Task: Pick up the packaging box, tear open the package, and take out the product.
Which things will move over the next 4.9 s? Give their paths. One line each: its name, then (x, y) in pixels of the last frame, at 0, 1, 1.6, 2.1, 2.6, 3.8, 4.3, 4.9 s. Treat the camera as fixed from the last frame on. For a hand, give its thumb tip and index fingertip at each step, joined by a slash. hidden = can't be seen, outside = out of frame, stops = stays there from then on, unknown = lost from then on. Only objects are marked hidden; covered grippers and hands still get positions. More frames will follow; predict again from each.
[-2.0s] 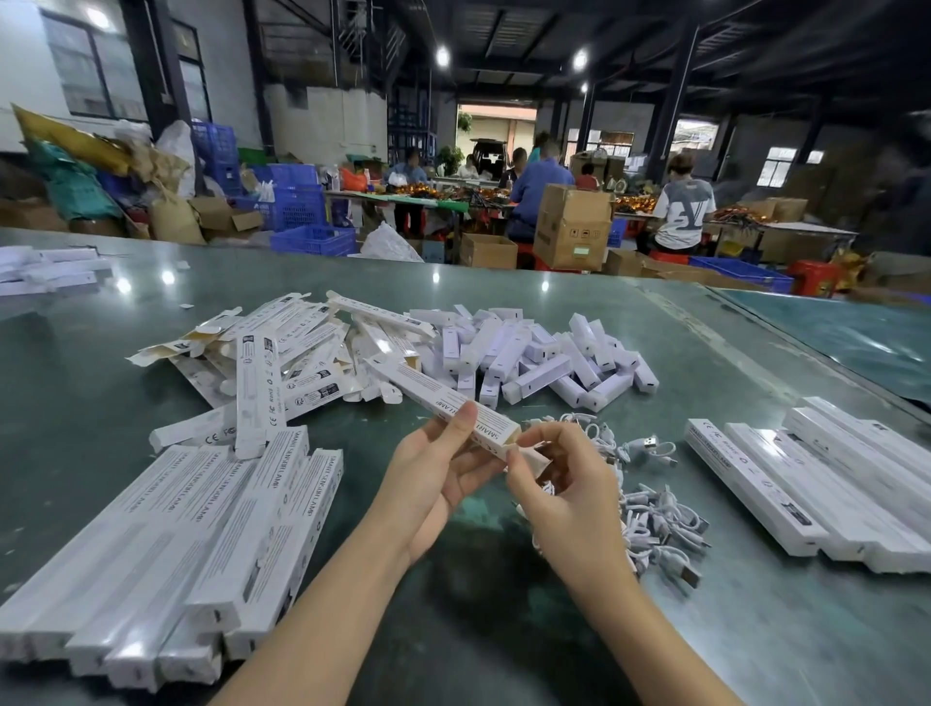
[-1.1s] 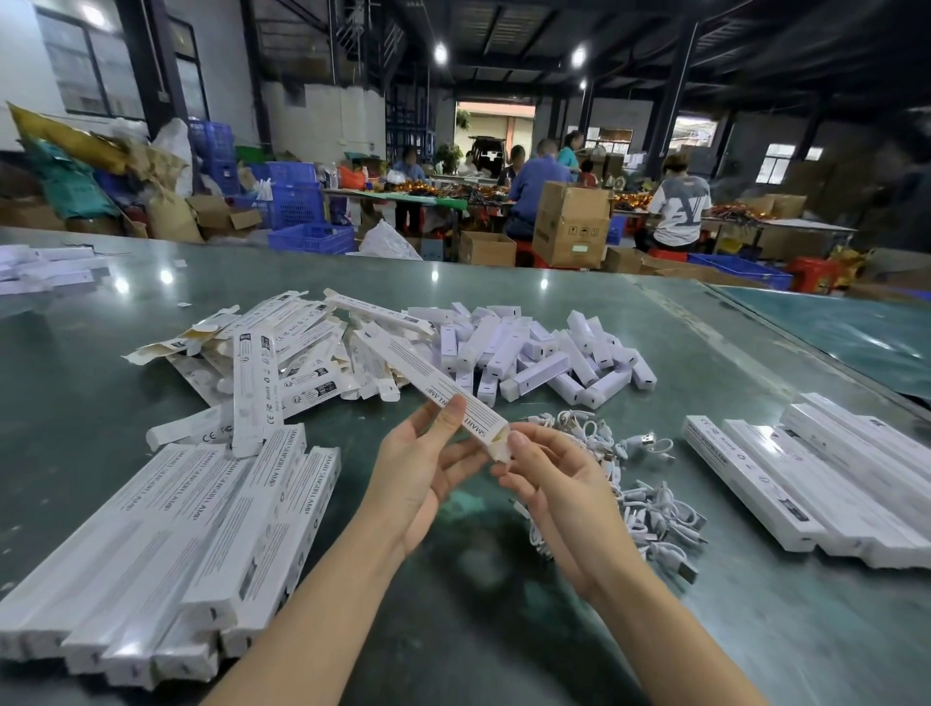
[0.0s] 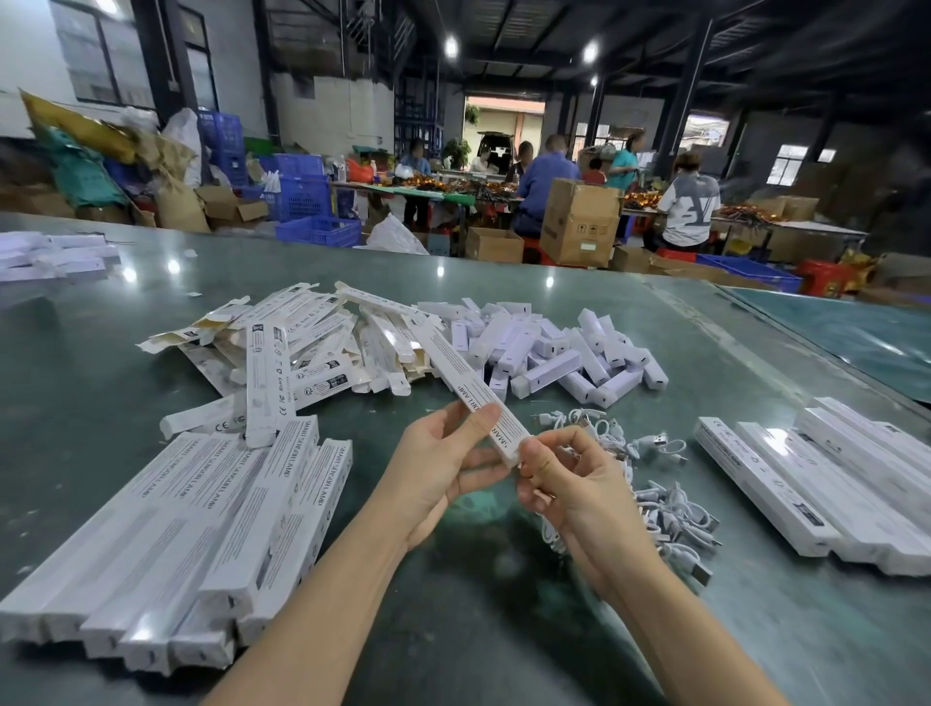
long white printed packaging box: (473, 390) (506, 406) (396, 383) (400, 384) (392, 382) (414, 392) (420, 396) (440, 399)
white rectangular lamp bar: (547, 373) (547, 373) (547, 373) (538, 368) (506, 359) (551, 391) (540, 400) hidden
left hand: (500, 407)/(505, 399) (500, 397)/(524, 444) (419, 385)/(435, 407) (422, 386)/(437, 404) (415, 385)/(430, 398) (443, 387)/(460, 398) (456, 390)/(477, 388) (473, 394)/(503, 404)
right hand: (524, 445)/(525, 448) (527, 449)/(526, 413) (537, 377)/(546, 361) (519, 369)/(540, 360) (495, 349)/(511, 338) (596, 361)/(565, 367) (539, 385)/(581, 379) (512, 397)/(486, 417)

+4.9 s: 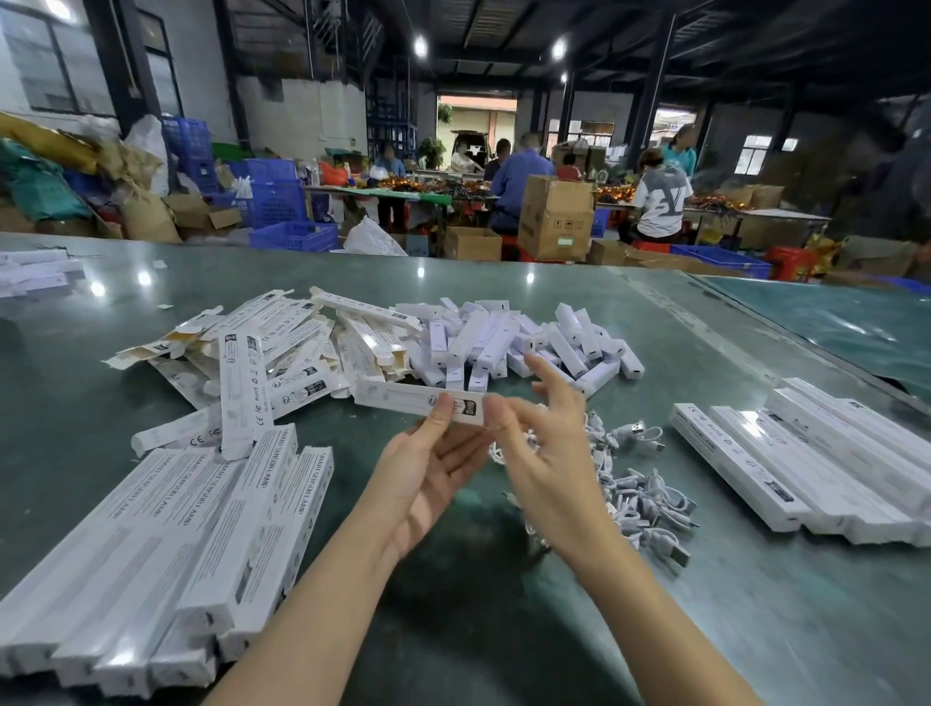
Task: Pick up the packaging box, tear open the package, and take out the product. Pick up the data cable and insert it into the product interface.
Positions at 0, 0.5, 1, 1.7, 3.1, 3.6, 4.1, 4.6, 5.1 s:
long white printed packaging box: (419, 400) (415, 399) (413, 395) (415, 399) (405, 375) (381, 389) (398, 386) (392, 396) (399, 397)
bundled white USB cable: hidden hidden (527, 416) (497, 439) (477, 411) (466, 400) (411, 478) (479, 425) (476, 437)
left hand: (451, 394)/(482, 402) (441, 390)/(465, 402) (429, 379)/(468, 390) (440, 386)/(467, 396) (390, 372)/(428, 374) (394, 377)/(425, 382) (425, 381)/(449, 393) (416, 387)/(442, 398) (431, 392)/(450, 399)
right hand: (488, 395)/(465, 416) (599, 427)/(594, 427) (534, 385)/(520, 405) (495, 407)/(489, 414) (491, 412)/(489, 417) (483, 419)/(495, 439) (425, 516)/(405, 478) (495, 441)/(504, 456) (489, 457)/(494, 467)

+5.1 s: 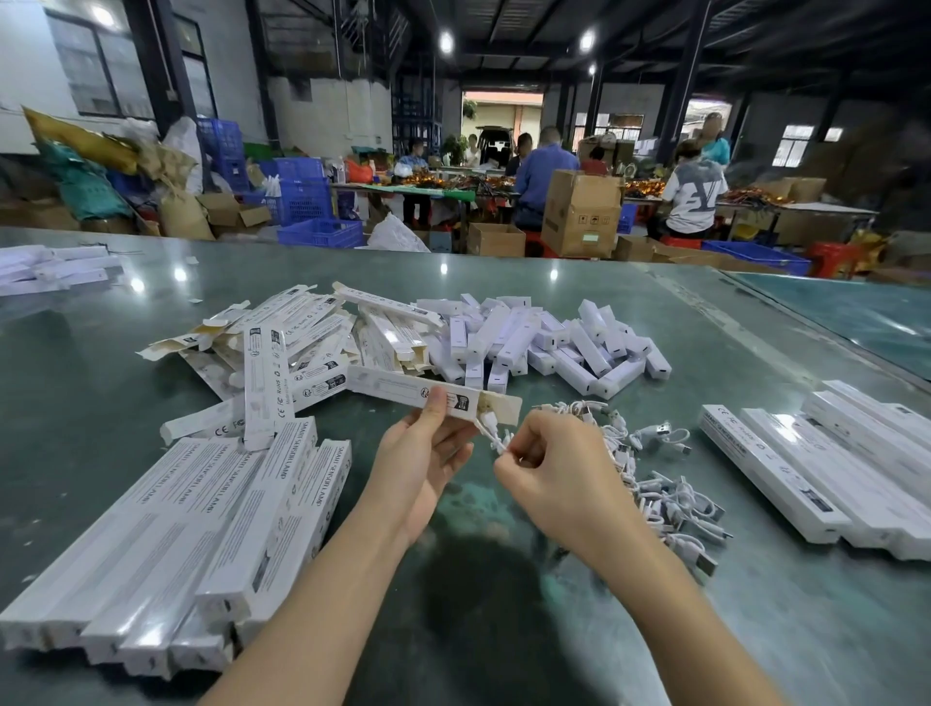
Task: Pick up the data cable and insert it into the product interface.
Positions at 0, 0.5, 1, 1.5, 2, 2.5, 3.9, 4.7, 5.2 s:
long white printed packaging box: (416, 392) (423, 389) (437, 385) (442, 392) (431, 396) (426, 397) (431, 398) (436, 418) (443, 419)
bundled white USB cable: (493, 434) (511, 421) hidden hidden hidden hidden hidden hidden hidden
left hand: (448, 387)/(468, 395) (457, 391)/(470, 394) (473, 394)/(480, 392) (483, 402)/(492, 398) (482, 403)/(492, 396) (470, 400)/(487, 402) (477, 399)/(491, 396) (479, 404)/(492, 415) (485, 419)/(496, 428)
right hand: (506, 454)/(511, 465) (516, 426)/(517, 442) (515, 423)/(513, 438) (517, 424)/(510, 432) (513, 411)/(503, 417) (514, 424)/(496, 418) (516, 411)/(511, 390) (512, 429)/(505, 407) (506, 459)/(504, 432)

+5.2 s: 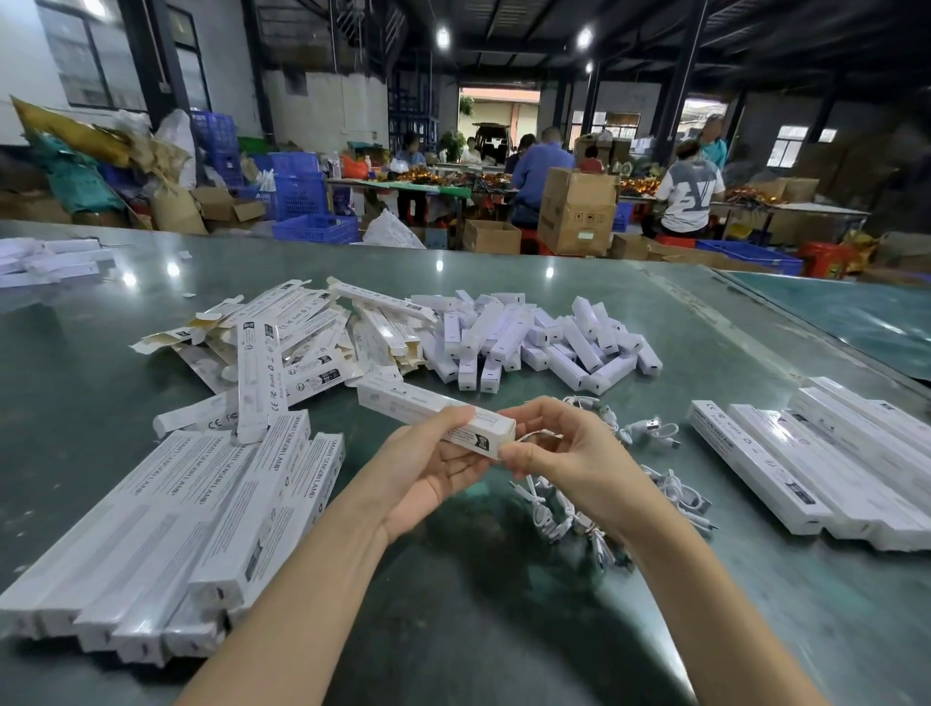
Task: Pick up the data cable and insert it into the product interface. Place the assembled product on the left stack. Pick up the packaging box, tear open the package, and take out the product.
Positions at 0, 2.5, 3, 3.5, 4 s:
long white printed packaging box: (435, 413) (262, 506) stops
long white printed packaging box: (260, 377) (260, 377) (252, 369) (368, 319) (426, 403)
right hand: (496, 452)/(494, 426) (184, 512)/(214, 493) (204, 404)/(247, 411) (399, 290)/(406, 315) (500, 393)/(522, 392)

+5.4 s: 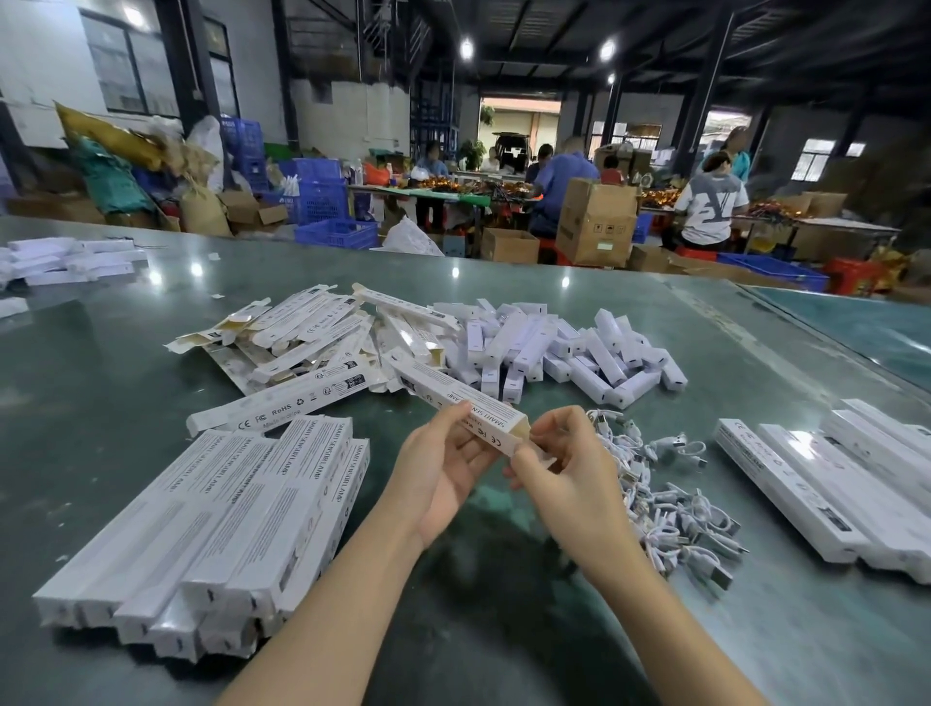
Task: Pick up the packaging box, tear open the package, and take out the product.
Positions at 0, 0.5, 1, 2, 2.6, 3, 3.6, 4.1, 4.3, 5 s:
long white printed packaging box: (455, 399) (456, 392) (453, 392) (493, 402) (460, 379) (399, 382) (406, 379) (394, 384) (401, 383) (414, 383)
white rectangular lamp bar: (534, 344) (534, 344) (534, 344) (534, 344) (534, 344) (534, 344) (528, 350) (562, 383) (554, 417) (566, 417)
left hand: (472, 405)/(491, 406) (469, 405)/(486, 395) (467, 401)/(482, 391) (442, 420)/(468, 359) (494, 401)/(502, 442) (431, 387)/(447, 410) (440, 388)/(452, 407) (430, 384)/(440, 401) (432, 384)/(442, 400) (457, 387)/(465, 394)
right hand: (511, 446)/(529, 432) (505, 438)/(515, 428) (507, 441)/(504, 433) (513, 428)/(558, 333) (486, 467)/(494, 414) (533, 368)/(528, 350) (525, 367)/(525, 349) (624, 354)/(601, 380) (602, 386)/(591, 411) (601, 391)/(601, 418)

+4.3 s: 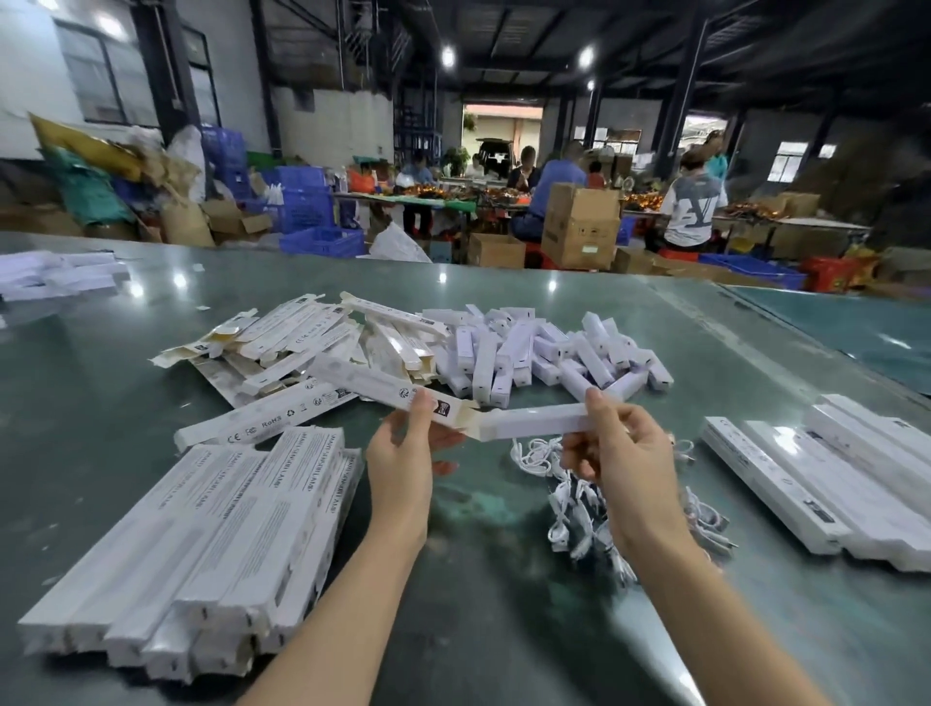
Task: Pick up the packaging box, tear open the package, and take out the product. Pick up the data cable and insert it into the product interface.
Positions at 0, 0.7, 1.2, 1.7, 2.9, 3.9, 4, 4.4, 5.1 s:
long white printed packaging box: (393, 392) (406, 391) (427, 402) (462, 399) (453, 409) (462, 415) (459, 414) (469, 413) (468, 403)
white rectangular lamp bar: (545, 421) (557, 420) (514, 412) hidden hidden hidden hidden hidden hidden
bundled white USB cable: hidden hidden hidden hidden (543, 437) (530, 439) (544, 428) (564, 419) (543, 418)
left hand: (424, 391)/(435, 407) (449, 393)/(457, 400) (466, 396)/(490, 401) (497, 404)/(523, 427) (471, 399)/(517, 412) (484, 405)/(522, 411) (479, 404)/(519, 409) (481, 404)/(536, 424) (471, 395)/(518, 413)
right hand: (591, 388)/(582, 414) (590, 393)/(591, 420) (528, 415)/(533, 417) (495, 447)/(485, 451) (565, 432)/(549, 418) (535, 424)/(521, 436) (527, 426)/(513, 444) (580, 392)/(554, 399) (544, 412)/(556, 426)

